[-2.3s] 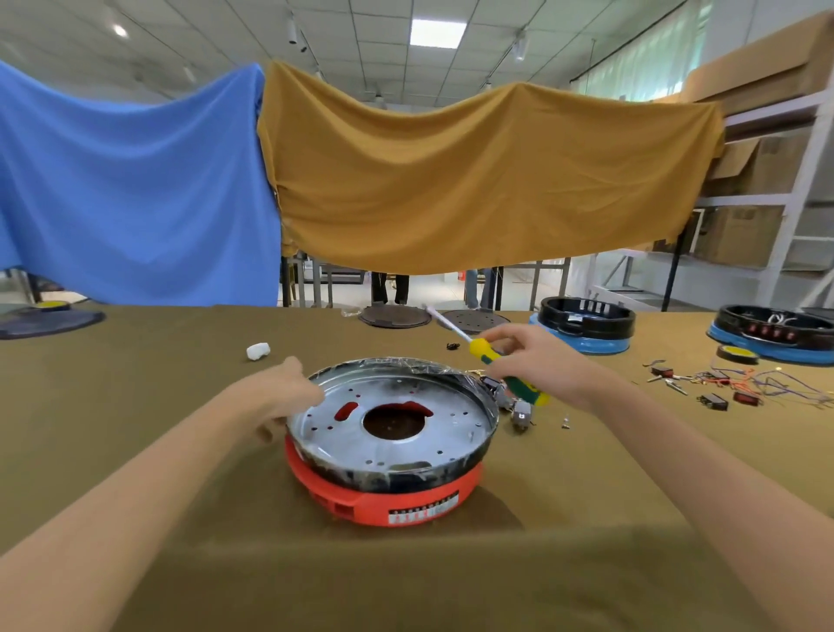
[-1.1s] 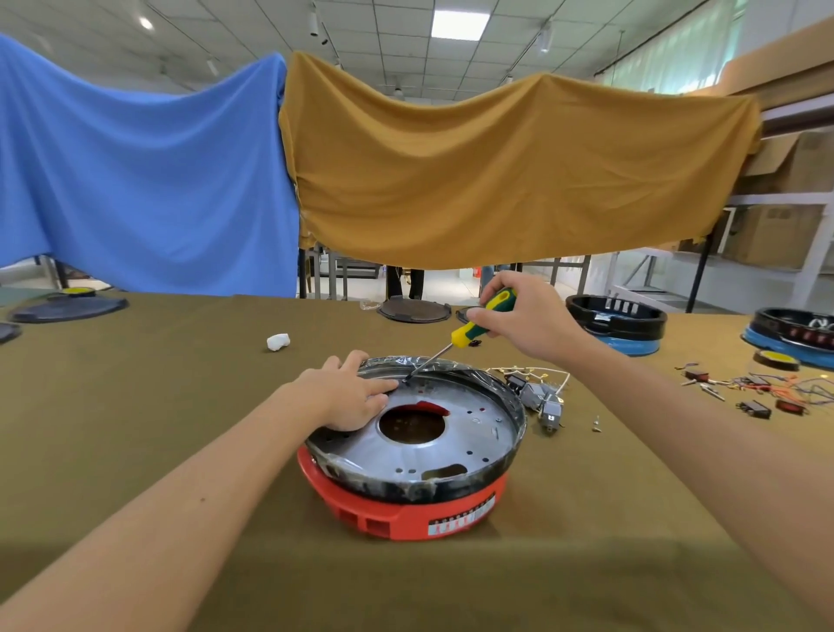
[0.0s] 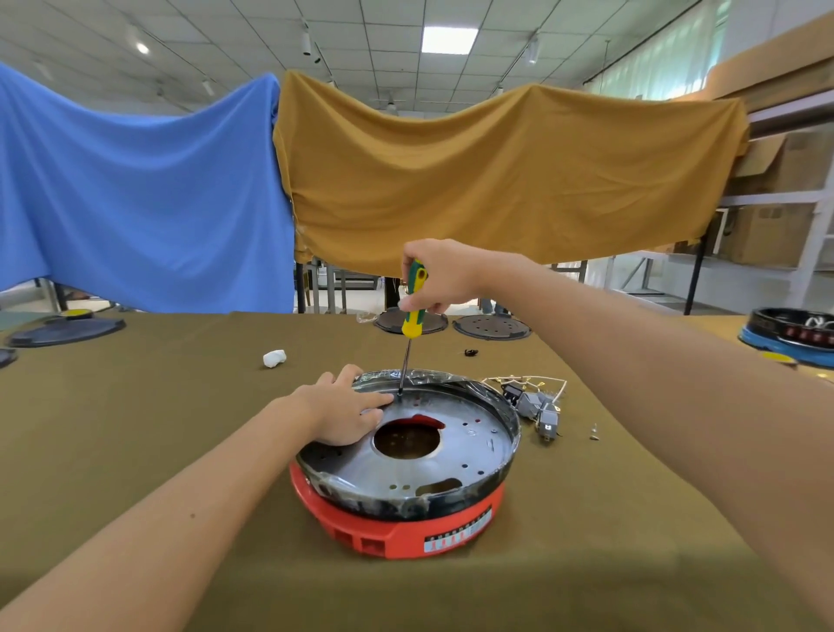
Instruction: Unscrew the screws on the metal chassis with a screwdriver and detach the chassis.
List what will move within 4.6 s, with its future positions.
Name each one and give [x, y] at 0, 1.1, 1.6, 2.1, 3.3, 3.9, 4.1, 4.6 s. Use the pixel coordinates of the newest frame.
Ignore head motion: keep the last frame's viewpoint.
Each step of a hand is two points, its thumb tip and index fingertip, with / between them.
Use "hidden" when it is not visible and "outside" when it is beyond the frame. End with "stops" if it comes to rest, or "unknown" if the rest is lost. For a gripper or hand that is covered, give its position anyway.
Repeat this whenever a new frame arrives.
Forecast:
right hand: [395, 303]/[408, 282] [387, 274]/[431, 278] [397, 282]/[412, 283] [391, 284]/[384, 275] [402, 286]/[397, 278] [388, 286]/[404, 281] [383, 274]/[398, 274] [392, 275]/[416, 278]

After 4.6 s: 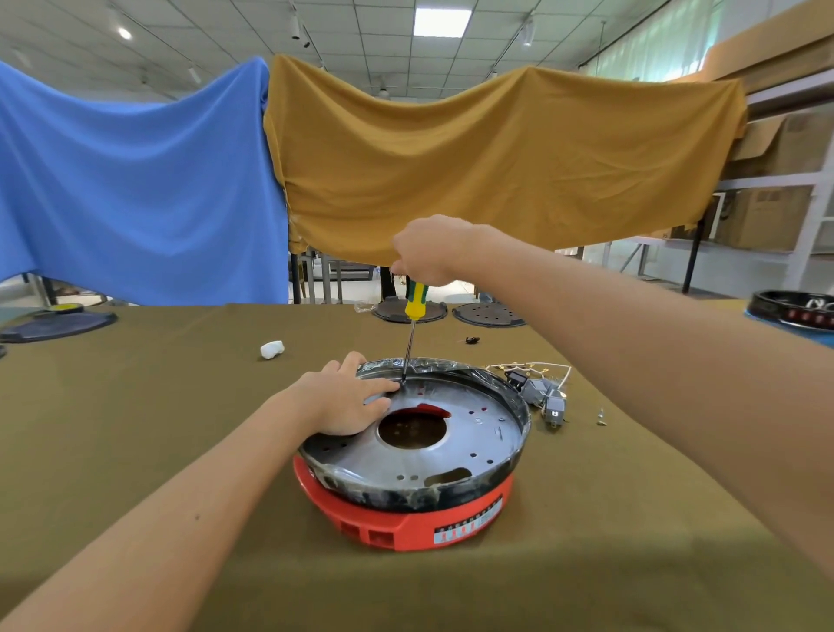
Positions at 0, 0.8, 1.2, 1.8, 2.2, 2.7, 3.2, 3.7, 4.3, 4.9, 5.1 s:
right hand: [393, 260]/[418, 263] [382, 267]/[399, 261] [409, 270]/[388, 252] [375, 257]/[405, 251] [384, 261]/[403, 255] [381, 258]/[404, 255] [408, 262]/[397, 254] [409, 270]/[391, 254] [391, 258]/[403, 256] [407, 274]/[398, 259] [389, 263]/[404, 257]

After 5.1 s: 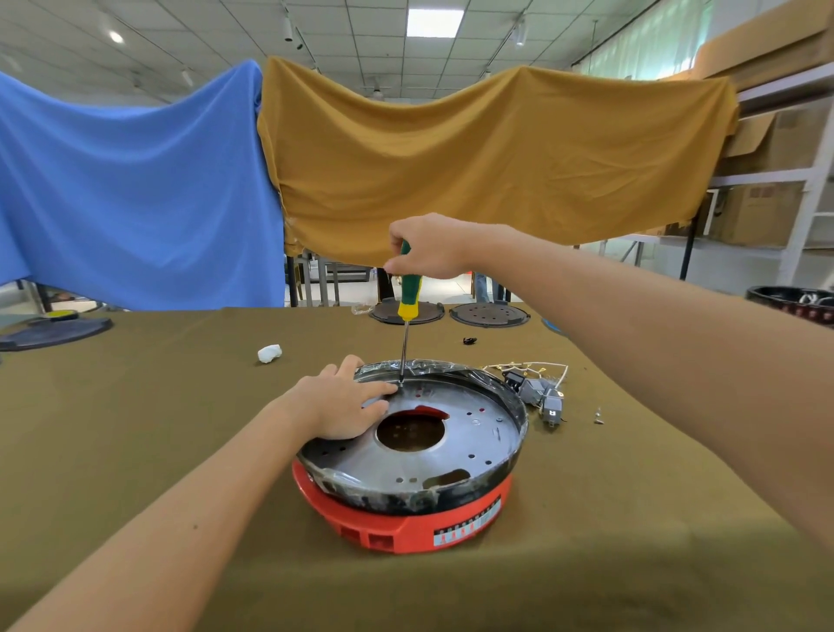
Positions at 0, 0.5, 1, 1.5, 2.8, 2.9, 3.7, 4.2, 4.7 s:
green and yellow screwdriver: [408, 310] [408, 309] [409, 311] [408, 311] [443, 300] [463, 304] [486, 362] [517, 339] [510, 325]
small dark screw: [400, 383] [400, 384] [400, 382] [400, 383] [399, 359] [394, 352] [404, 355] hidden hidden
left hand: [387, 399]/[398, 384] [386, 399]/[398, 383] [386, 399]/[399, 384] [386, 400]/[399, 382] [390, 400]/[398, 383] [389, 402]/[392, 385] [395, 351]/[400, 362] [337, 338]/[341, 343] [400, 340]/[406, 348]
right hand: [384, 266]/[399, 260] [402, 273]/[393, 258] [388, 280]/[398, 261] [377, 268]/[397, 260] [458, 274]/[451, 252] [484, 284]/[487, 265] [517, 352]/[520, 351] [552, 344]/[553, 347] [546, 336]/[531, 351]

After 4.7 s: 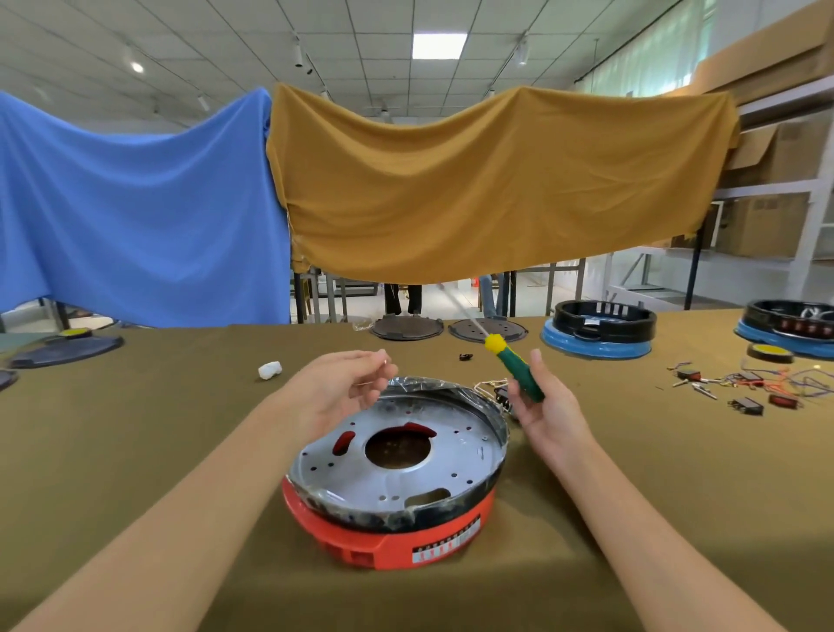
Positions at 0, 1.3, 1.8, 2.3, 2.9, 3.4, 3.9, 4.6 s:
green and yellow screwdriver: [496, 344] [595, 363] [600, 375] [504, 397] [521, 352] [488, 349] [475, 380] [467, 365]
round metal chassis: [397, 451] [396, 451] [391, 449] [383, 433] [407, 414] [423, 445] stops
red plastic ring base: [390, 546] [391, 543] [385, 542] [383, 516] [408, 496] [423, 535] stops
left hand: [387, 359]/[394, 367] [391, 386]/[373, 404] [323, 398]/[320, 421] [281, 441]/[295, 453] [293, 417]/[312, 429] [369, 411]/[363, 368] [394, 424]/[404, 404] [394, 426]/[403, 406]
right hand: [530, 355]/[518, 369] [585, 408]/[591, 399] [569, 404]/[572, 408] [456, 430]/[476, 429] [492, 397]/[506, 386] [483, 359]/[491, 366] [469, 378]/[467, 372] [462, 366]/[462, 363]

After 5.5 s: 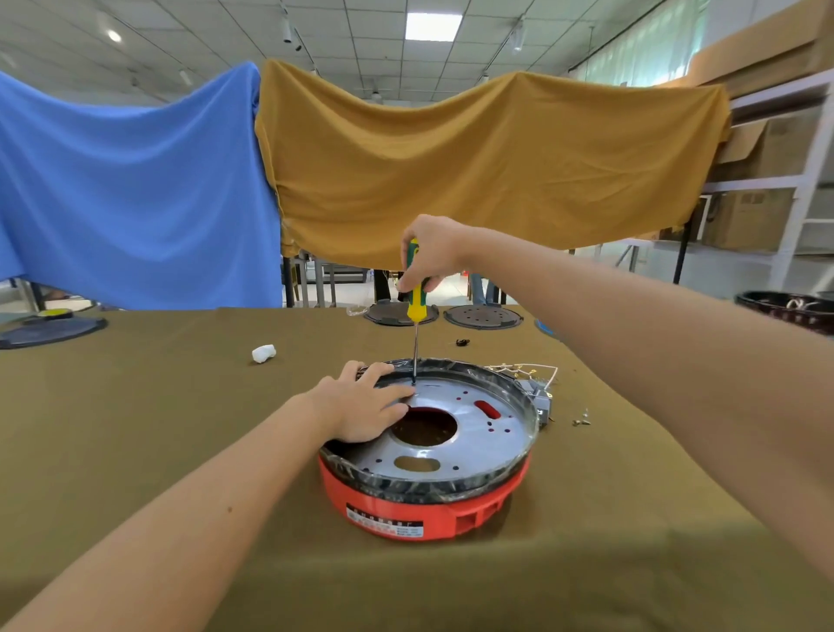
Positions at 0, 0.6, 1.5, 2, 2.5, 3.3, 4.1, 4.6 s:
right hand: [395, 283]/[407, 268] [403, 280]/[405, 270] [409, 281]/[402, 273] [407, 283]/[418, 273] [395, 269]/[438, 271] [407, 280]/[414, 272] [431, 284]/[419, 268] [402, 272]/[435, 265]

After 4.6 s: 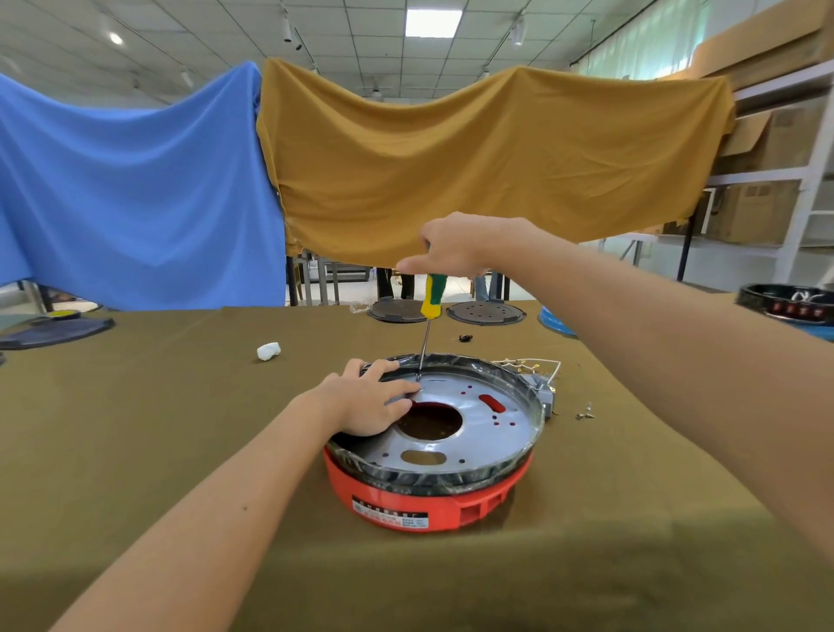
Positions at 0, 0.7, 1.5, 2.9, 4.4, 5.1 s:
green and yellow screwdriver: [431, 308] [438, 308] [472, 304] [566, 330] [604, 376] [544, 387]
round metal chassis: [431, 424] [431, 424] [431, 424] [431, 424] [419, 424] [322, 353]
red plastic ring base: [430, 511] [430, 511] [430, 511] [430, 511] [430, 511] [429, 485]
small dark screw: [418, 377] [419, 376] [417, 353] hidden hidden hidden
left hand: [408, 398]/[420, 385] [409, 398]/[420, 384] [413, 396]/[417, 389] [410, 345]/[424, 347] [326, 412]/[329, 413] [248, 407]/[253, 403]
right hand: [405, 268]/[437, 261] [415, 270]/[439, 266] [495, 280]/[493, 266] [567, 338]/[555, 338] [591, 394]/[597, 402] [513, 425]/[523, 417]

